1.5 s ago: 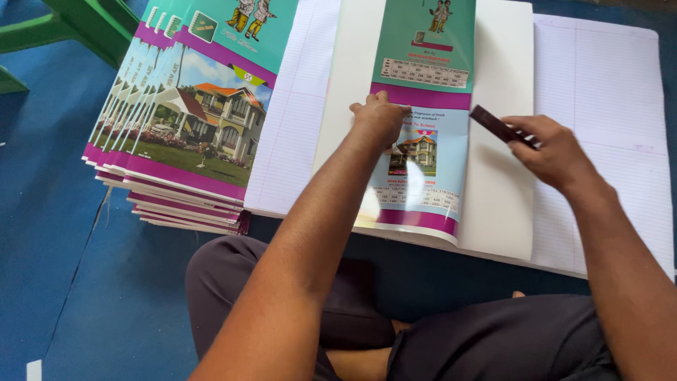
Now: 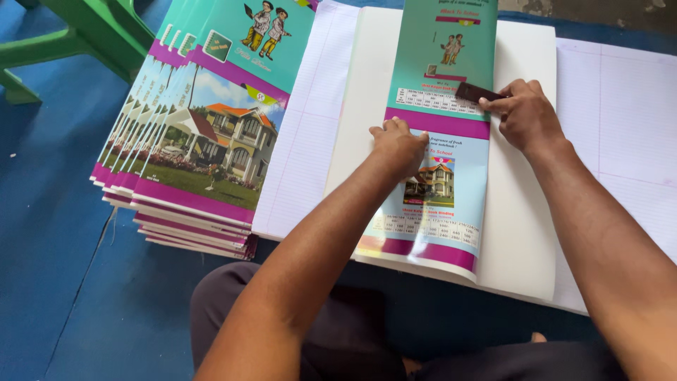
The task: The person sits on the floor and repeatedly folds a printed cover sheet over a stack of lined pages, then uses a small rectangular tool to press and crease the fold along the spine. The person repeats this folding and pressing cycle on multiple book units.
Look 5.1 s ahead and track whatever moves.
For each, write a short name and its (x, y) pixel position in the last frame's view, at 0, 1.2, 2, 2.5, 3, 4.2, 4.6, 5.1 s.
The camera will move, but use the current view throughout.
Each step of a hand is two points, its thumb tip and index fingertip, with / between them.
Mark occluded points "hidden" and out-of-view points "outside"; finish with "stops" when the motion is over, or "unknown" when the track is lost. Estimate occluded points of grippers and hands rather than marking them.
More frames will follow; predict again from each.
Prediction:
dark brown rectangular creasing tool: (483, 97) (483, 4) (485, 18) (490, 64) (489, 102) (496, 265) (497, 307) (501, 352)
left hand: (414, 159)/(425, 132) (412, 167)/(424, 133) (408, 164)/(426, 135) (399, 172)/(425, 134) (400, 169)/(425, 124) stops
right hand: (496, 115)/(482, 109) (490, 41)/(486, 33) (499, 54)/(496, 39) (499, 92)/(490, 75) (503, 111)/(488, 97) (499, 212)/(474, 194) (493, 233)/(473, 222) (487, 254)/(473, 251)

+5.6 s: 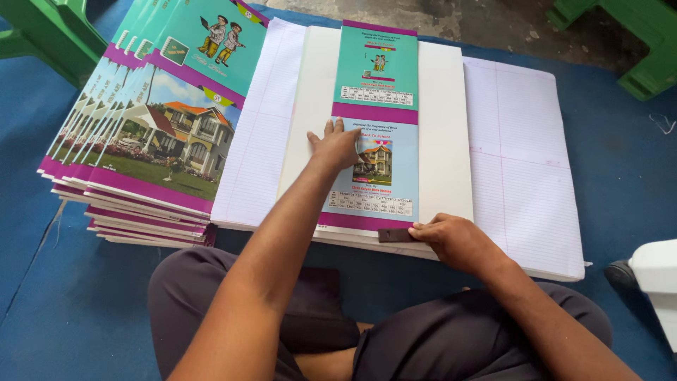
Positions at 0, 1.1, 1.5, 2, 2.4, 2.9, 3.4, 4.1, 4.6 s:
dark brown rectangular creasing tool: (401, 235) (507, 194) (511, 198) stops
printed cover with lined pages: (374, 117) (377, 120) (377, 119) (378, 120) (380, 117) (379, 110) (374, 106) (318, 121) (275, 107)
left hand: (351, 156)/(359, 129) (360, 168)/(350, 149) (356, 168)/(346, 144) (362, 168)/(347, 146) (372, 166)/(351, 155) (434, 153)/(403, 133) (406, 131)/(389, 120) (311, 94)/(315, 66) (232, 89)/(233, 60)
right hand: (423, 236)/(410, 231) (502, 205)/(504, 189) (464, 178)/(469, 164) (413, 193)/(430, 173) (411, 191)/(411, 182) (407, 183)/(405, 167) (413, 177)/(414, 162) (441, 187)/(469, 168) (443, 190)/(473, 169)

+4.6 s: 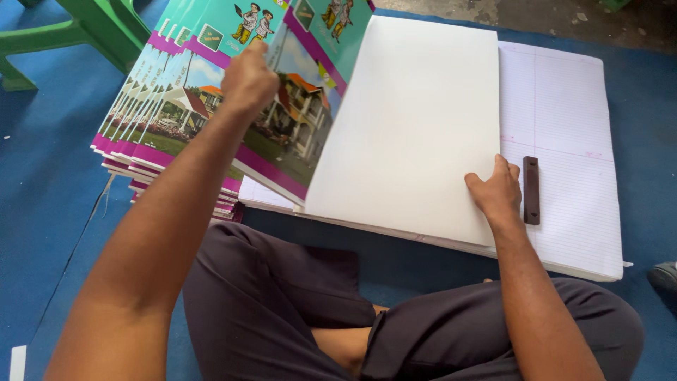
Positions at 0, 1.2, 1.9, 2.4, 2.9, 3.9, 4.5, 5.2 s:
printed cover with lined pages: (301, 90) (224, 83) (224, 74) stops
printed cover with lined pages: (407, 122) (407, 122) (409, 120) (412, 119) (417, 118) (428, 121) (433, 119) (413, 120)
left hand: (261, 72)/(263, 44) (194, 89)/(174, 60) (334, 142)/(310, 124) (341, 148)/(310, 124) (334, 138)/(301, 118) (342, 147)/(329, 126) (360, 147)/(347, 125) (359, 145)/(358, 128)
right hand: (469, 178)/(502, 158) (519, 170)/(526, 148) (489, 172)/(503, 173) (487, 173)/(497, 166) (495, 162)/(501, 149) (529, 164)/(528, 148) (540, 127)/(531, 109) (480, 147)/(483, 113)

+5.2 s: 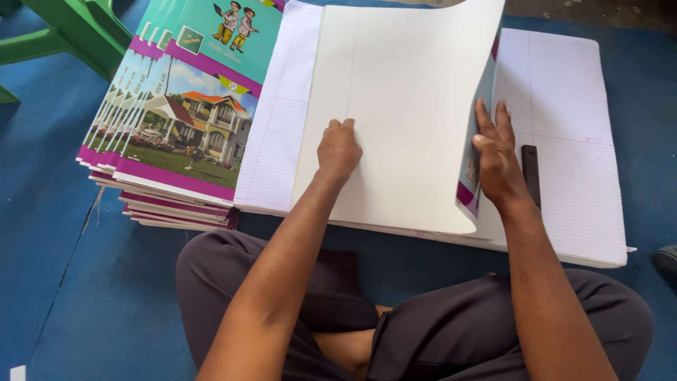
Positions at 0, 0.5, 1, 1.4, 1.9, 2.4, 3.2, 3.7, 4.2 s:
printed cover with lined pages: (407, 114) (413, 111) (414, 102) (402, 99) (400, 90) (397, 94) (395, 101) stops
left hand: (353, 142)/(351, 125) (366, 139)/(357, 132) (373, 111)/(364, 132) (369, 117)/(367, 126) (369, 119)/(367, 128) (361, 121)/(344, 117) (341, 125)/(338, 119) stops
right hand: (477, 140)/(478, 104) (423, 147)/(428, 114) (383, 151)/(384, 118) (366, 158)/(382, 115) (404, 94)/(420, 63) (403, 99)/(423, 67) (396, 106)/(415, 75) (392, 108)/(411, 76) (388, 110)/(408, 78)

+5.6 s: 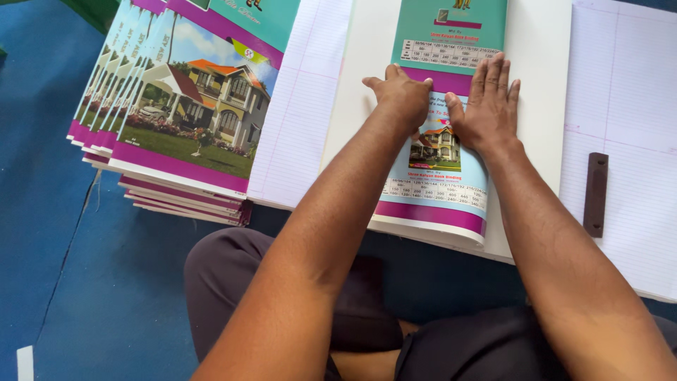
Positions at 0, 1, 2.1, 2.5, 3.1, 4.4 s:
dark brown rectangular creasing tool: (596, 195) (596, 195) (581, 138) (483, 116) (483, 111) outside
right hand: (448, 93)/(487, 58) (539, 91)/(544, 81) (577, 141)/(585, 117) (500, 127)/(484, 115) (503, 132)/(483, 121) (502, 16)/(498, 13)

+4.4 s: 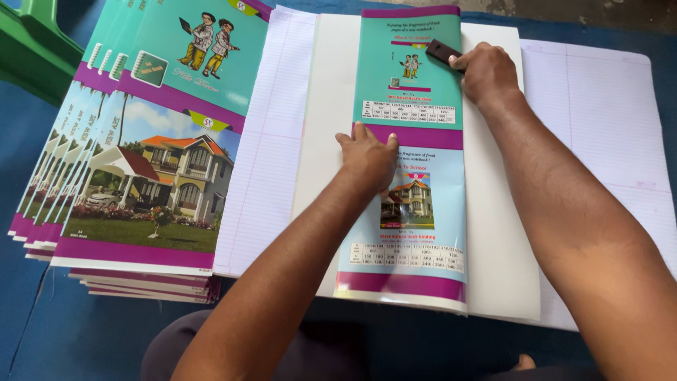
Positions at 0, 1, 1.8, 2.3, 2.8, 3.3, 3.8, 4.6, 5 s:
dark brown rectangular creasing tool: (447, 56) (453, 28) (445, 93) (441, 143) (439, 186) (437, 233) (435, 277) (438, 314) (480, 275)
left hand: (383, 194)/(394, 133) (381, 188)/(392, 132) (381, 184)/(393, 135) (379, 189)/(387, 139) (383, 189)/(384, 138) (384, 189)/(385, 139) (383, 189)/(384, 139) (383, 188)/(379, 168) (381, 187)/(376, 159)
right hand: (456, 67)/(453, 63) (472, 42)/(465, 27) (463, 107)/(450, 91) (463, 161)/(445, 135) (465, 198)/(441, 175) (467, 236)/(445, 218) (475, 285)/(448, 265) (477, 312)/(451, 296) (499, 285)/(484, 257)

